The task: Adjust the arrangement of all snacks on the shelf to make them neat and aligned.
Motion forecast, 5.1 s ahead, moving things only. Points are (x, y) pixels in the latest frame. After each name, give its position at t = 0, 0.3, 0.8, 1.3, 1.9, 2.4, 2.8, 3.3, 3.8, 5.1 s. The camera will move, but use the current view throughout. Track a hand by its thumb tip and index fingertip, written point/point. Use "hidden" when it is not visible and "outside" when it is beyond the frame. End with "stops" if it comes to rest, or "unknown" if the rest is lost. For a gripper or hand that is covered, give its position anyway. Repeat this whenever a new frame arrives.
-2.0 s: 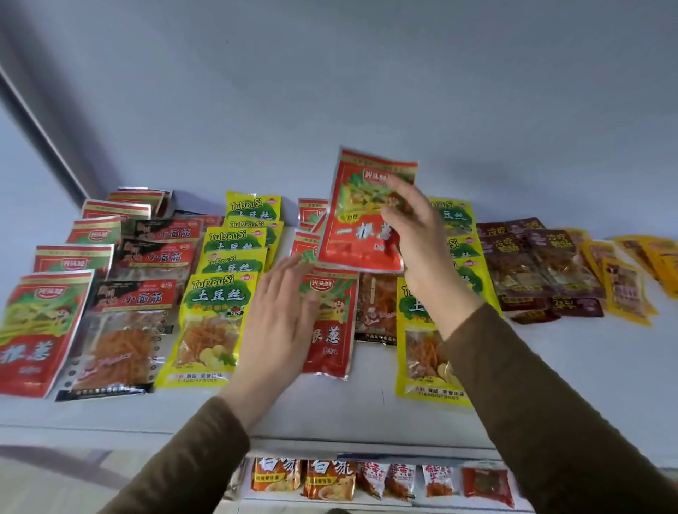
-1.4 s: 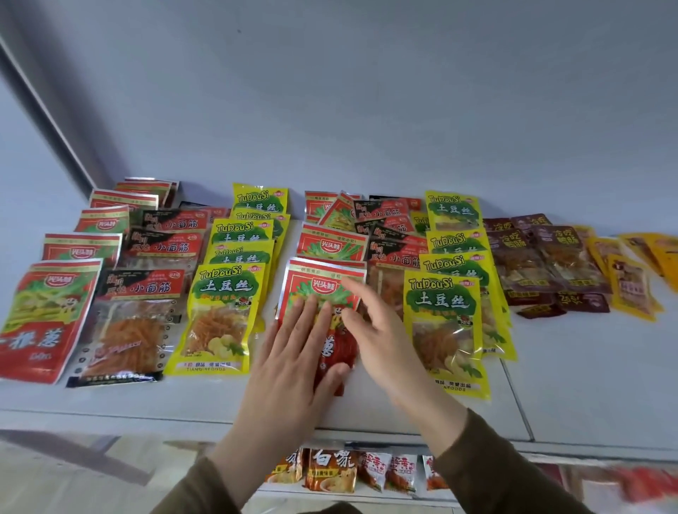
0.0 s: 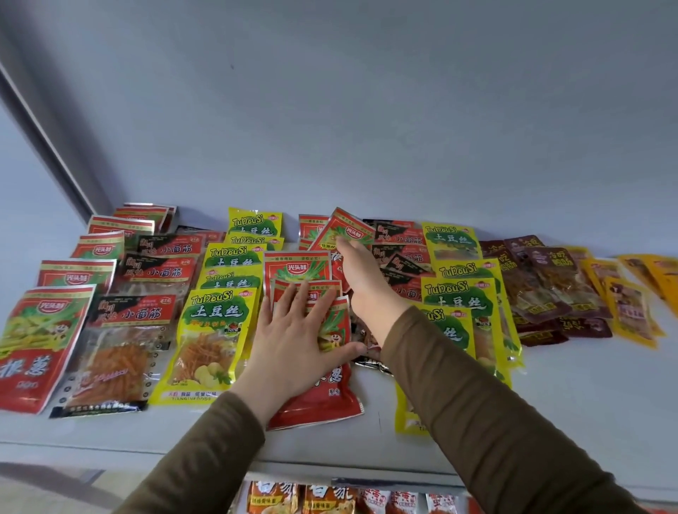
red and green onion snack packet: (316, 362) (316, 368) (321, 372) (322, 375) (323, 372) (327, 372) (326, 373) (326, 373) (326, 373) (313, 370)
red and green onion snack packet: (305, 291) (314, 297) (318, 296) (322, 296) (318, 291) (319, 291) (317, 294) (317, 294) (317, 294) (316, 287)
red and green onion snack packet: (298, 268) (293, 268) (293, 268) (293, 268) (293, 268) (293, 268) (293, 268) (293, 268) (293, 268) (281, 263)
red and green onion snack packet: (341, 235) (326, 232) (314, 230) (292, 236) (290, 227) (316, 233) (299, 247) stops
left hand: (363, 340)/(333, 280) (367, 359)/(347, 295) (361, 336)/(334, 279) (360, 342)/(334, 285) (346, 328)/(331, 297) (366, 366)/(346, 306) (368, 371)/(340, 304) (365, 367)/(340, 304) (363, 360)/(337, 301) (308, 316)/(274, 271)
right hand: (339, 237)/(336, 243) (342, 226)/(342, 231) (335, 225)/(351, 218) (325, 220)/(327, 225) (319, 230)/(319, 214) (333, 254)/(325, 244) (356, 238)/(349, 240) (332, 244)/(332, 243) (319, 222)/(319, 225) (321, 358)/(340, 308)

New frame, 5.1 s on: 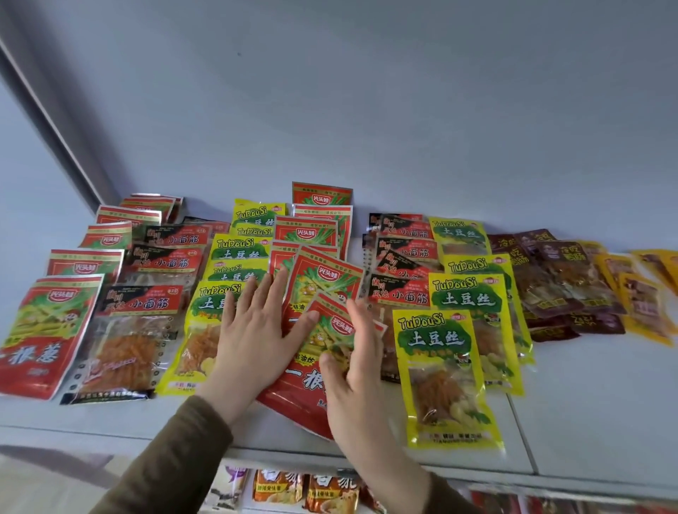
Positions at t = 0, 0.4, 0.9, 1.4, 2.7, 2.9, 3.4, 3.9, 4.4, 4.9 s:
red and green onion snack packet: (320, 362) (309, 356) (304, 363) (302, 366) (300, 359) stops
red and green onion snack packet: (323, 280) (322, 274) (307, 277) stops
red and green onion snack packet: (288, 255) (284, 253) (305, 248) stops
black and red gluten snack packet: (394, 307) (394, 307) (394, 307) (394, 307) (394, 307) (394, 307) (394, 307) (394, 307) (394, 307) (502, 331)
yellow potato shreds packet: (444, 378) (444, 378) (444, 378) (444, 378) (444, 378) (444, 378) (444, 378) (472, 377) (551, 348) (566, 356)
yellow potato shreds packet: (472, 302) (472, 302) (472, 302) (472, 302) (472, 302) (472, 302) (472, 302) (468, 295) (551, 284) (568, 288)
yellow potato shreds packet: (477, 265) (477, 265) (477, 265) (477, 265) (477, 265) (477, 265) (477, 265) (477, 265) (477, 265) (494, 267)
left hand: (315, 309)/(281, 263) (308, 306)/(278, 264) (303, 287)/(270, 247) (294, 306)/(272, 263) (333, 364)/(326, 314) (332, 364)/(325, 315) (336, 348)/(336, 309) (474, 404)/(445, 327) (536, 357)/(506, 297) (487, 353)/(470, 308)
right hand: (328, 351)/(347, 300) (325, 318)/(346, 279) (315, 313)/(337, 265) (331, 307)/(339, 273) (333, 224)/(325, 224) (331, 226)/(322, 228) (441, 223)/(444, 204) (478, 316)/(496, 283) (530, 325)/(556, 284) (475, 295)/(457, 274)

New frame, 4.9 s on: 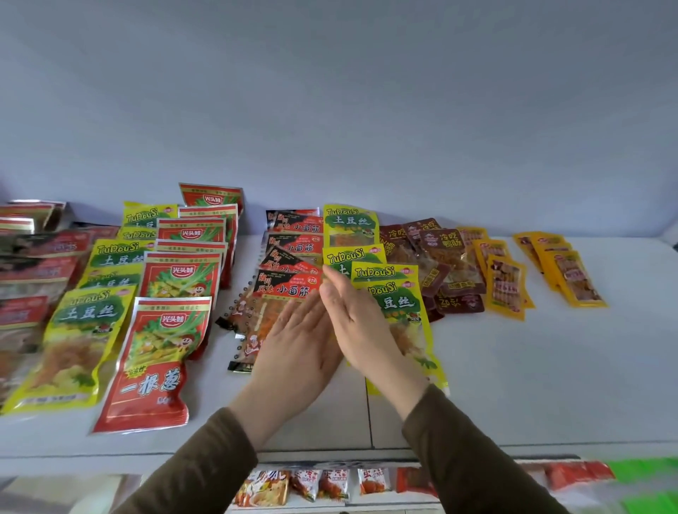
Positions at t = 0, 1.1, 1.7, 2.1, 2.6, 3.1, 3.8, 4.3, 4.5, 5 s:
black and red gluten snack packet: (273, 321) (275, 323) (276, 339) (278, 342) (283, 344) (281, 342) (278, 337) stops
black and red gluten snack packet: (288, 260) (274, 264) (274, 277) (275, 278) (285, 279) (284, 277) (278, 273) stops
black and red gluten snack packet: (295, 244) (274, 243) (248, 253) (244, 249) stops
black and red gluten snack packet: hidden (286, 220) (264, 230) (265, 231) (266, 232) (277, 219) (274, 221) (272, 222) (271, 223) (268, 218)
black and red gluten snack packet: hidden hidden (288, 216) (288, 216) (277, 212) (273, 198) (274, 197) (277, 203) (277, 206) (270, 187)
yellow potato shreds packet: (400, 337) (343, 345) stops
yellow potato shreds packet: (387, 274) (372, 263) stops
left hand: (342, 339)/(339, 298) (294, 313)/(279, 274) (294, 312)/(268, 275) (284, 313)/(261, 273) (299, 316)/(272, 275) (299, 315)/(271, 275) (289, 309)/(261, 271) stops
right hand: (324, 286)/(322, 266) (304, 224)/(303, 227) (288, 245)/(291, 236) (301, 231)/(311, 217) (278, 225)/(303, 226) (280, 220)/(286, 224) (294, 223)/(291, 223) (299, 221)/(299, 228) (297, 224)/(298, 226) (291, 219)/(292, 214)

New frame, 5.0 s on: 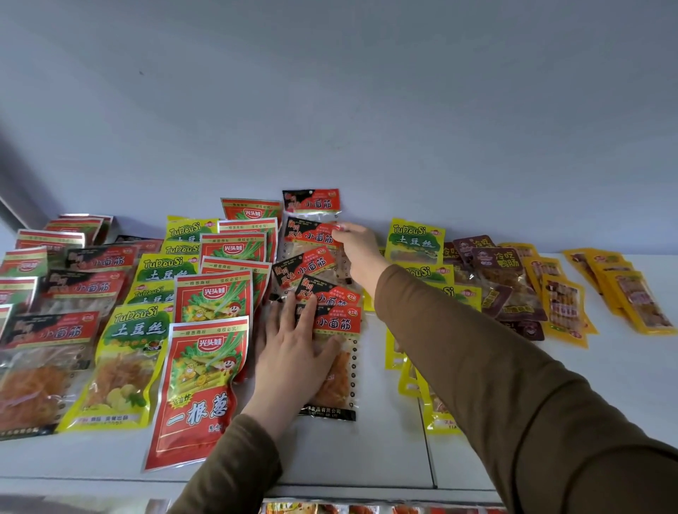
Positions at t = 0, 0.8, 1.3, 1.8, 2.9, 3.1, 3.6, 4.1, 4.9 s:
black and red gluten snack packet: (328, 360) (328, 360) (328, 357) (331, 358) (329, 364) (329, 364) (328, 351) (332, 383) (325, 404)
black and red gluten snack packet: (329, 291) (329, 291) (328, 291) (333, 294) (337, 298) (337, 298) (316, 295) (337, 315) (319, 318)
black and red gluten snack packet: (303, 266) (303, 266) (302, 266) (316, 267) (321, 265) (311, 281) stops
black and red gluten snack packet: (312, 234) (307, 237) (308, 249) (308, 249) (320, 251) (318, 258) stops
black and red gluten snack packet: (311, 202) (306, 204) (318, 221) (315, 233) stops
left hand: (340, 329)/(309, 289) (341, 330)/(311, 288) (330, 313)/(295, 275) (323, 295)/(284, 261) (309, 277)/(294, 244) (336, 316)/(321, 270) (335, 345)/(304, 309) (322, 369)/(275, 311) (314, 376)/(273, 322)
right hand: (332, 234)/(332, 229) (331, 209)/(325, 225) (339, 237)/(344, 215) (341, 230)/(358, 221) (353, 252)/(347, 237) (356, 274)/(350, 251) (349, 298)/(346, 274) (371, 332)/(378, 298) (349, 381)/(349, 339)

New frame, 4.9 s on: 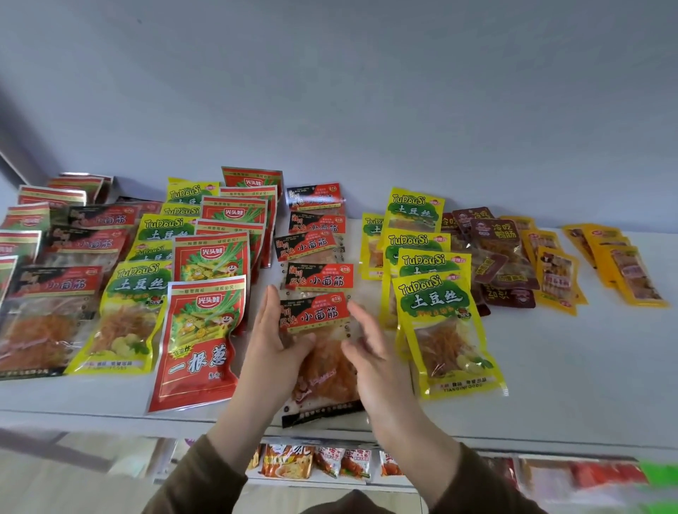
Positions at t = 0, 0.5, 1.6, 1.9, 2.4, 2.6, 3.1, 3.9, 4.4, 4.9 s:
black and red gluten snack packet: (320, 358) (318, 358) (311, 332) (308, 331) (301, 328) stops
black and red gluten snack packet: (319, 278) (319, 278) (319, 255) (313, 255) (304, 254) stops
black and red gluten snack packet: (307, 247) (307, 247) (319, 236) (314, 235) (308, 235) stops
left hand: (310, 332)/(271, 281) (317, 326)/(269, 271) (322, 285)/(278, 237) (315, 286)/(273, 238) (333, 288)/(309, 237) (353, 311)/(337, 264) (345, 312)/(330, 268) (340, 317)/(325, 269) stops
right hand: (343, 338)/(345, 298) (338, 322)/(342, 285) (329, 264)/(346, 239) (327, 262)/(336, 239) (356, 209)/(367, 195) (351, 209)/(347, 205) (328, 200)/(339, 213) (323, 187)/(328, 190) (319, 189)/(322, 199) (328, 202)/(336, 188)

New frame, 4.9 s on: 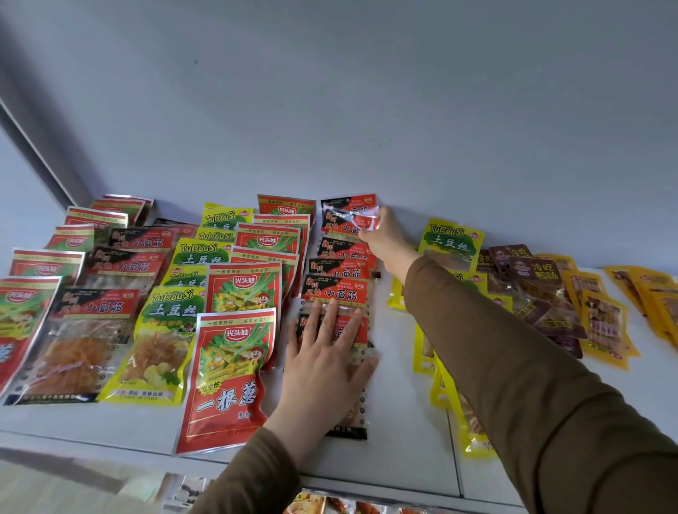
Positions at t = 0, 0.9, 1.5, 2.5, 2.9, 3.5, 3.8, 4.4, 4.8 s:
yellow potato shreds packet: (471, 419) (471, 419) (471, 419) (436, 376) (434, 375) (419, 394) stops
yellow potato shreds packet: (488, 310) (488, 310) (488, 310) (437, 301) (438, 302) (438, 314) (434, 312) (435, 313) (430, 312)
yellow potato shreds packet: (466, 284) (466, 284) (466, 284) (421, 283) (420, 282) (405, 288) (400, 283) (404, 285) (406, 284)
yellow potato shreds packet: (450, 245) (450, 245) (450, 245) (454, 254) (459, 260) (414, 248) (411, 251) (406, 244) (404, 237)
pile of brown snack packets: (535, 294) (535, 294) (535, 294) (570, 308) (586, 311) (576, 299) stops
left hand: (375, 354)/(357, 302) (369, 374)/(359, 319) (497, 390)/(468, 315) (477, 396)/(462, 328) (479, 397)/(462, 330) (471, 420)/(467, 341) (458, 354)/(417, 288) (458, 361)/(428, 297) (458, 359)/(428, 296)
right hand: (360, 232)/(368, 219) (360, 270)/(353, 267) (513, 283)/(506, 267) (468, 298)/(475, 263) (483, 281)/(495, 259) (428, 251)/(419, 266) (438, 253)/(432, 253) (416, 240)/(423, 249) (411, 248)/(416, 244)

